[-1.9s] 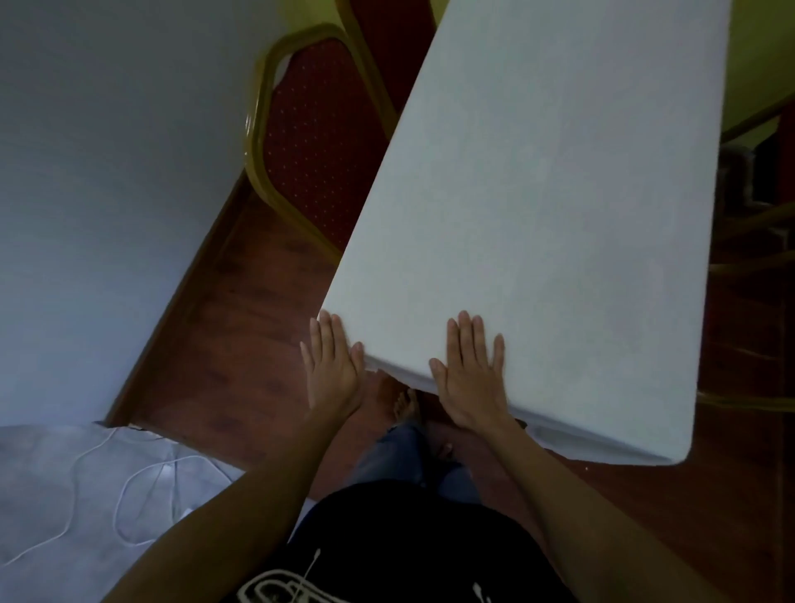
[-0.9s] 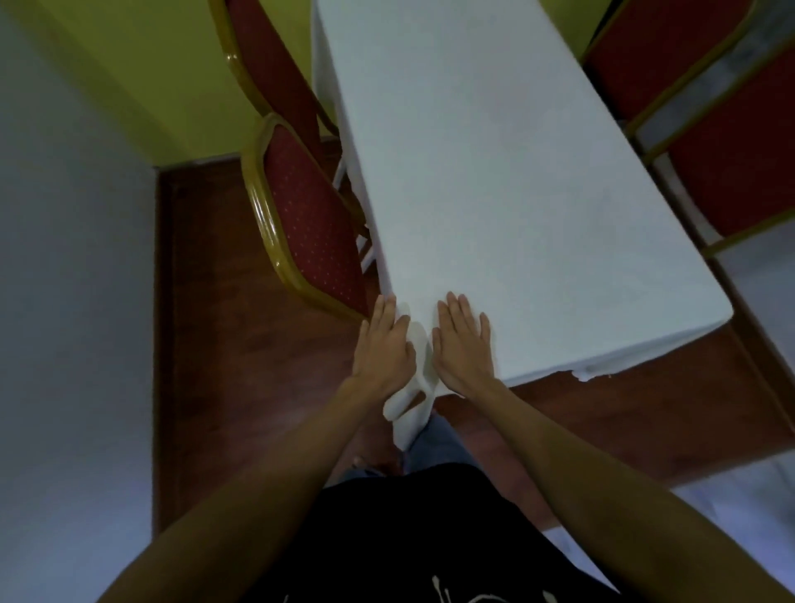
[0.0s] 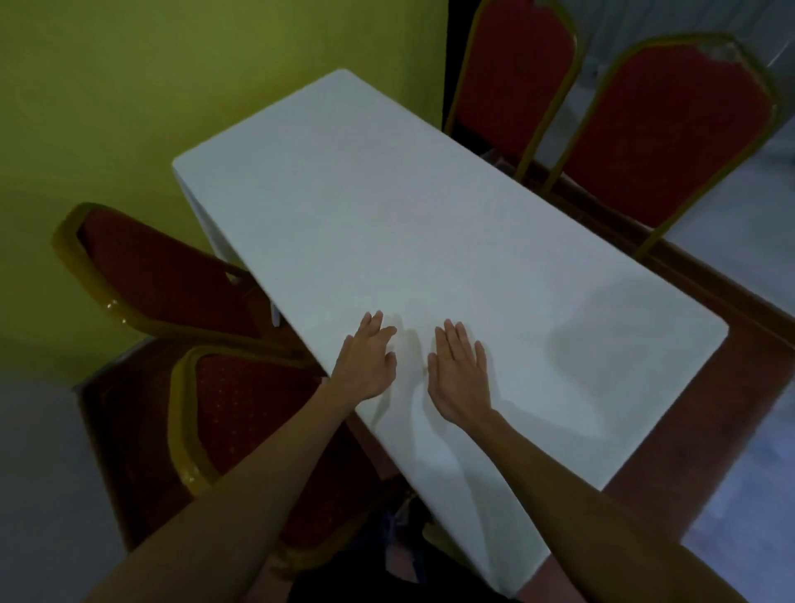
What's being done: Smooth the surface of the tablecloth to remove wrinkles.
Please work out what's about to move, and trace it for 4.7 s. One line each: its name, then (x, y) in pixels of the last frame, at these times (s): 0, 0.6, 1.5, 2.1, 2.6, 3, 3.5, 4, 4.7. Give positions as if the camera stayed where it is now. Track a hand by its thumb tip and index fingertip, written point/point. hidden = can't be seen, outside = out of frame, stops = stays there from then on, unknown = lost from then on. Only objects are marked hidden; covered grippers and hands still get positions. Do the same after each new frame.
left hand: (389, 351)/(391, 325) (411, 224)/(404, 209) (411, 232)/(401, 214) (430, 242)/(419, 225) (498, 286)/(493, 262) (499, 291)/(493, 266) (511, 377)/(519, 346) (445, 385)/(454, 353) (444, 498)/(473, 470)
right hand: (436, 353)/(442, 330) (432, 246)/(444, 233) (424, 230)/(434, 213) (607, 265)/(637, 261) (662, 314)/(695, 300) (532, 323)/(555, 304) (539, 374)/(562, 350) (526, 417)/(570, 412) (488, 487)/(529, 481)

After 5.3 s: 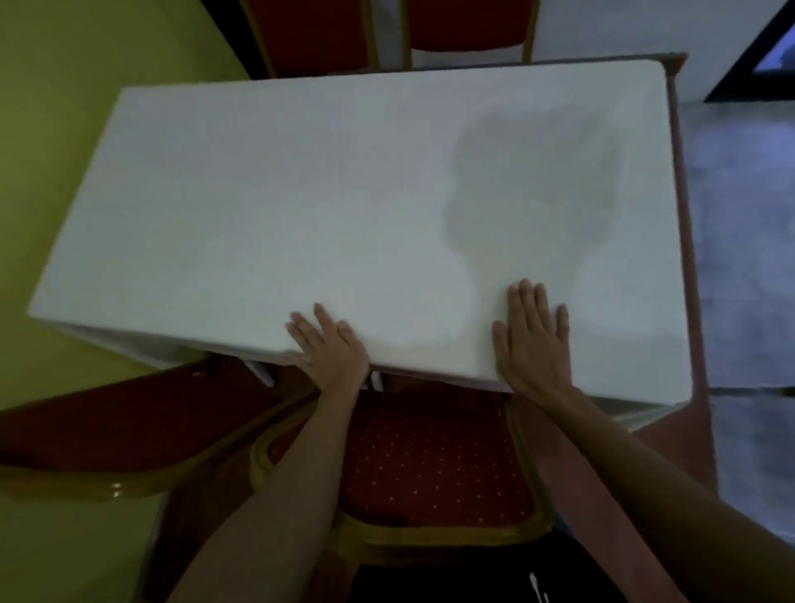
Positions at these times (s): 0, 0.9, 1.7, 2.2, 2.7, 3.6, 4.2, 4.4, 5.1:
left hand: (336, 325)/(313, 312) (281, 211)/(283, 190) (295, 102)/(305, 81) (230, 98)/(230, 80) (215, 118)/(216, 104) (123, 232)/(116, 215) (82, 264)/(70, 250) (45, 268)/(39, 266) (164, 277)/(162, 255)
right hand: (503, 323)/(520, 290) (312, 214)/(328, 195) (322, 98)/(333, 75) (317, 97)/(331, 75) (259, 137)/(276, 115) (181, 233)/(196, 203) (143, 286)/(153, 253) (142, 284)/(154, 253) (200, 319)/(216, 289)

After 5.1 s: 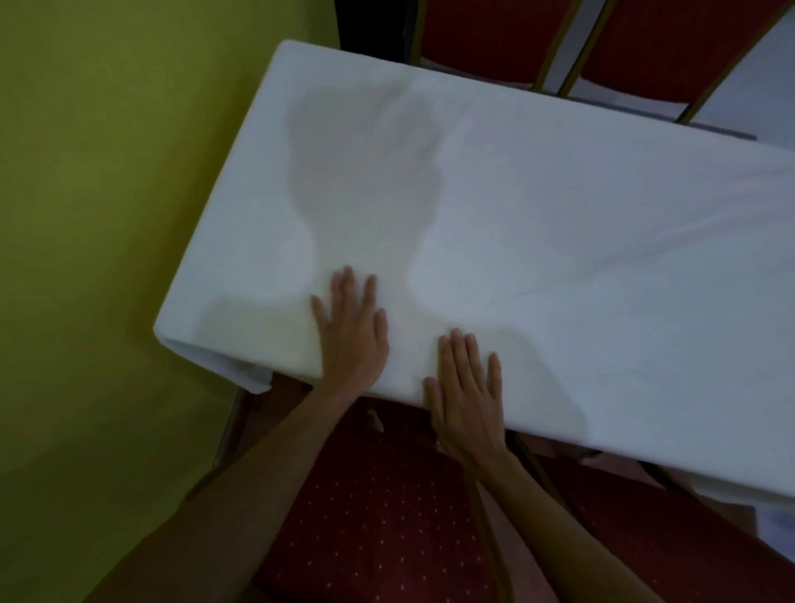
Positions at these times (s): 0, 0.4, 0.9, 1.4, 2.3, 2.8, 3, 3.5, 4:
left hand: (378, 314)/(367, 282) (352, 335)/(344, 303) (560, 335)/(547, 302) (645, 365)/(625, 326) (655, 303)/(642, 274) (663, 273)/(641, 247) (663, 246)/(642, 219) (664, 246)/(643, 217) (667, 242)/(646, 213)
right hand: (436, 380)/(452, 342) (466, 379)/(484, 340) (565, 409)/(579, 365) (744, 429)/(754, 387) (690, 329)/(685, 293) (703, 260)/(693, 229) (696, 238)/(683, 208) (784, 198)/(779, 171) outside

